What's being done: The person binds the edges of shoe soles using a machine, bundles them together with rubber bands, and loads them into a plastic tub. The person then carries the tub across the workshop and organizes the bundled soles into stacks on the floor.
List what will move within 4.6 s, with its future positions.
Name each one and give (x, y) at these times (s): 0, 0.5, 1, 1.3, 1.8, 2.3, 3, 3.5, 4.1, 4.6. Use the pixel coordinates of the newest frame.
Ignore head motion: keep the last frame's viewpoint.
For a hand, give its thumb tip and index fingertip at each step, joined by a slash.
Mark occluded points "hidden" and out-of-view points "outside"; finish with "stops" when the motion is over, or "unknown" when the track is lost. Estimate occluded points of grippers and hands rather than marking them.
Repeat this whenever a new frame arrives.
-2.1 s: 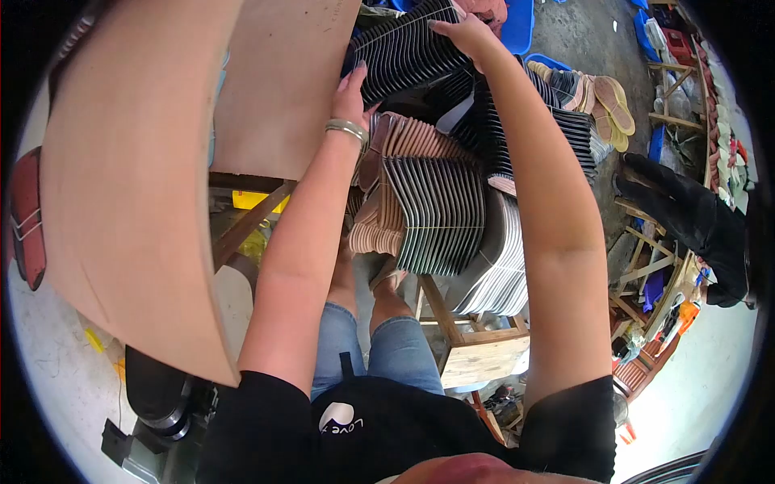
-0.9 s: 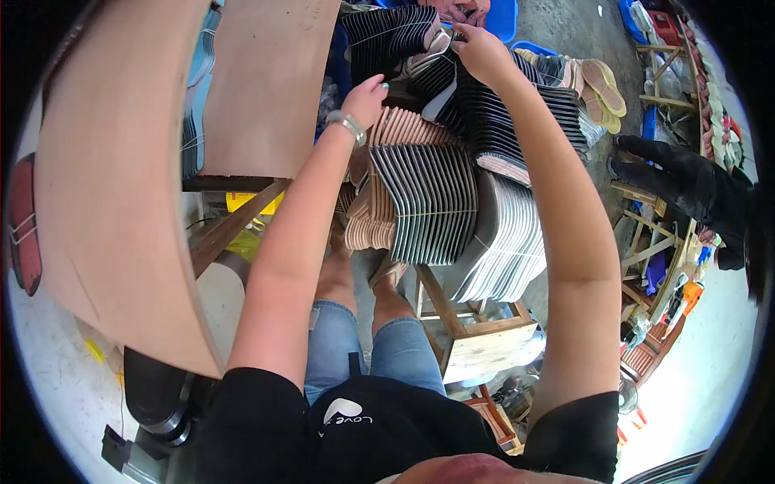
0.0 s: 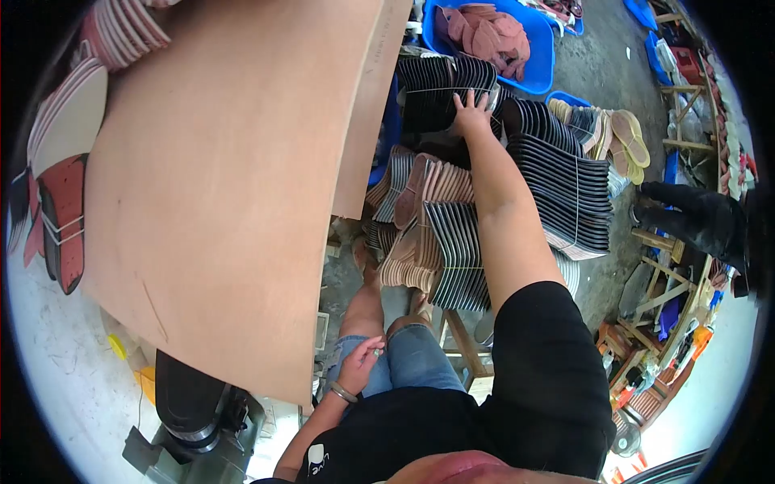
left hand: (374, 354)/(378, 340) (404, 393)/(406, 379) (417, 435)/(415, 420) (414, 449)/(411, 436) (370, 483)/(361, 474) outside outside outside outside outside
right hand: (456, 122)/(456, 96) (444, 197)/(447, 169) (494, 384)/(516, 364) (464, 418)/(467, 406) (399, 444)/(376, 441) outside outside outside outside outside/(233, 474)

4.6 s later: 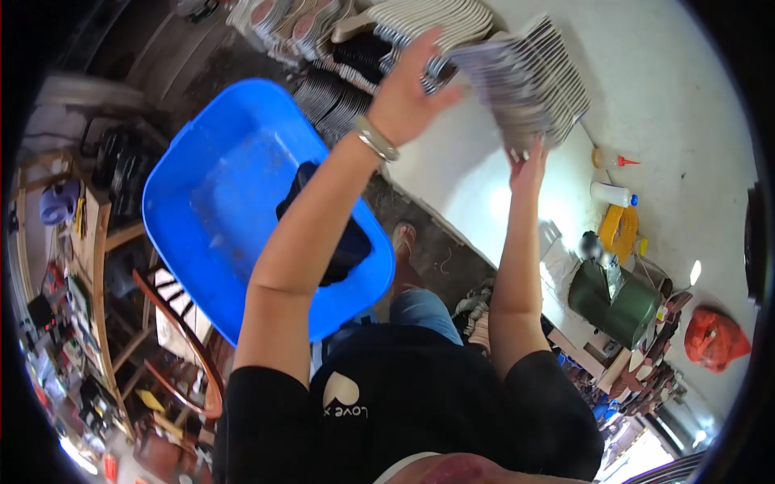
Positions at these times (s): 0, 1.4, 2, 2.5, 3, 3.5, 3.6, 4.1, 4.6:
bundle of white-edged pink soles: (523, 87) (483, 96) hidden hidden hidden hidden hidden hidden hidden
blue plastic tub: (260, 208) (247, 260) (229, 295) (289, 460) outside outside outside outside outside
left hand: (456, 92)/(439, 34) (319, 358)/(317, 344) (412, 405)/(411, 403) (427, 409)/(426, 403) (413, 443)/(414, 438) (420, 445)/(419, 441) (414, 447)/(415, 442) (412, 437)/(411, 439) (460, 477)/(460, 472)
right hand: (536, 140)/(545, 139) (397, 256)/(414, 230) (253, 303)/(231, 280) outside outside outside outside outside outside

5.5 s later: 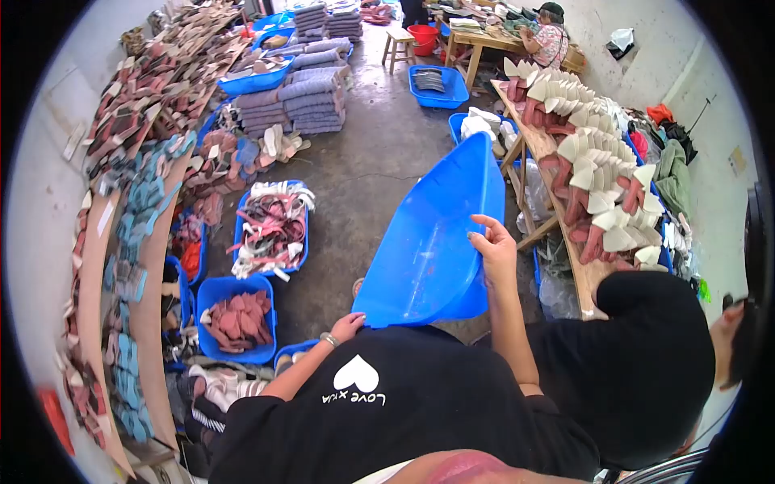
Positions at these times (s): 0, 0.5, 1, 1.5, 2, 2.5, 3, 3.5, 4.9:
blue plastic tub: (434, 244) (423, 157) (403, 89) (408, 55) (407, 46) (375, 28) (361, 14) (324, 23) (277, 43)
left hand: (363, 317)/(363, 316) (353, 186)/(351, 192) (353, 109)/(357, 116) (365, 59)/(366, 64) (367, 43)/(367, 47) (356, 36)/(360, 40) (351, 18)/(353, 23) (326, 16)/(326, 18) (356, 50)/(356, 51)
right hand: (469, 236)/(472, 219) (435, 109)/(439, 104) (418, 37)/(419, 36) (419, 21)/(421, 20) (413, 12)/(415, 11) outside outside outside (389, 8)/(386, 9)

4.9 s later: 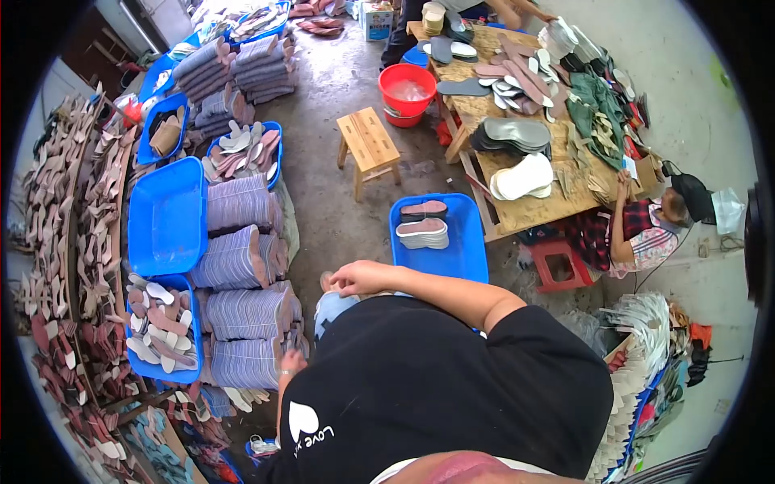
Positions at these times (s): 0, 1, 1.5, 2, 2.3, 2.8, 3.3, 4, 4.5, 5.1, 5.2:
left hand: (297, 350)/(298, 351) outside outside outside outside outside outside outside outside outside outside
right hand: (344, 296)/(333, 284) outside outside outside outside outside outside outside outside outside outside

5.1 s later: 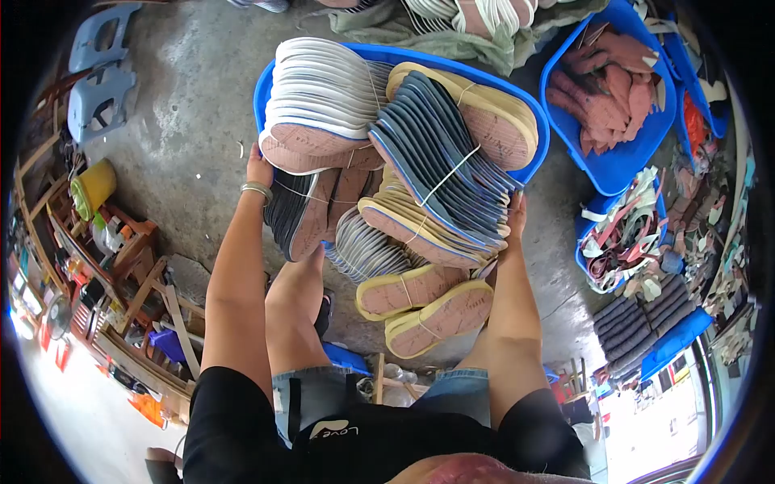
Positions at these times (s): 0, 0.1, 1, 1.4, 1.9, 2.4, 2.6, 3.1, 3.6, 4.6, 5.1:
blue tub heaped with sole bundles: (397, 163) (393, 159) (368, 175) (399, 164) (399, 156) stops
bundle of yellow-edged pink soles: (438, 319) (444, 340) (432, 373) (413, 320) (414, 297) (418, 295) (437, 284) (437, 270) (434, 295) (375, 222) (364, 214)
bundle of yellow-edged pink soles: (409, 293) (411, 313) (386, 353) (389, 277) (411, 257) (411, 257) (411, 257) (411, 257) (411, 257) (411, 257) (461, 277)
left hand: (267, 145)/(265, 139) (251, 148)/(247, 140) (214, 168)/(216, 167) (268, 131)/(265, 133) (303, 164)/(287, 158) (381, 277)/(359, 236) (403, 305)/(377, 255) (410, 300)/(392, 246) (414, 354)/(408, 299) (334, 224)/(329, 199) (317, 221)/(323, 208)
right hand: (515, 193)/(510, 189) (523, 185)/(516, 180) (517, 165)/(504, 158) (517, 169)/(505, 165) (513, 164)/(517, 161) (420, 334)/(426, 324) (434, 323)/(439, 305) (473, 279)/(461, 263) (479, 287)/(468, 271) (471, 275)/(459, 277) (462, 283)/(455, 276)

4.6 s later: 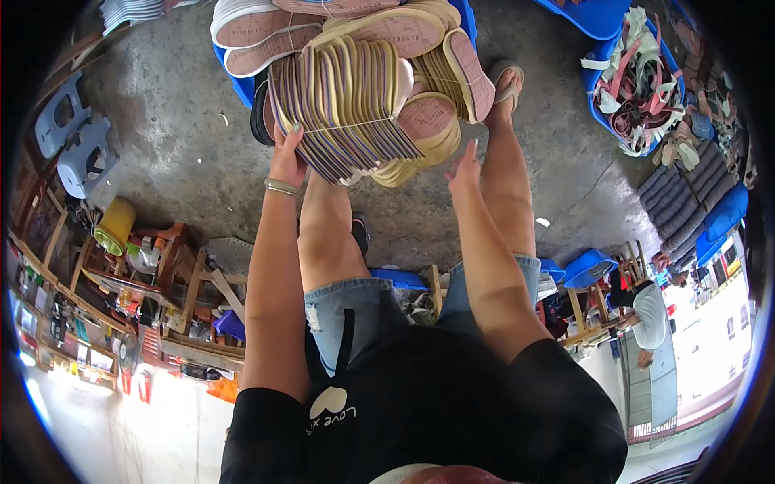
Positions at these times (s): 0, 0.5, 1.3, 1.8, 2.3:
bundle of yellow-edged pink soles: (339, 111) (332, 111) (276, 84) (301, 95) (319, 106)
bundle of yellow-edged pink soles: (424, 131) (430, 132) (374, 89) (396, 90) (418, 101)
left hand: (296, 126)/(290, 109) (286, 133)/(293, 121) (251, 95)/(243, 82) (238, 102)/(238, 107) (237, 91)/(249, 89)
right hand: (472, 141)/(464, 149) (466, 153)/(459, 150) (391, 91)/(402, 66) (481, 18)/(483, 21) (479, 25)/(476, 16)

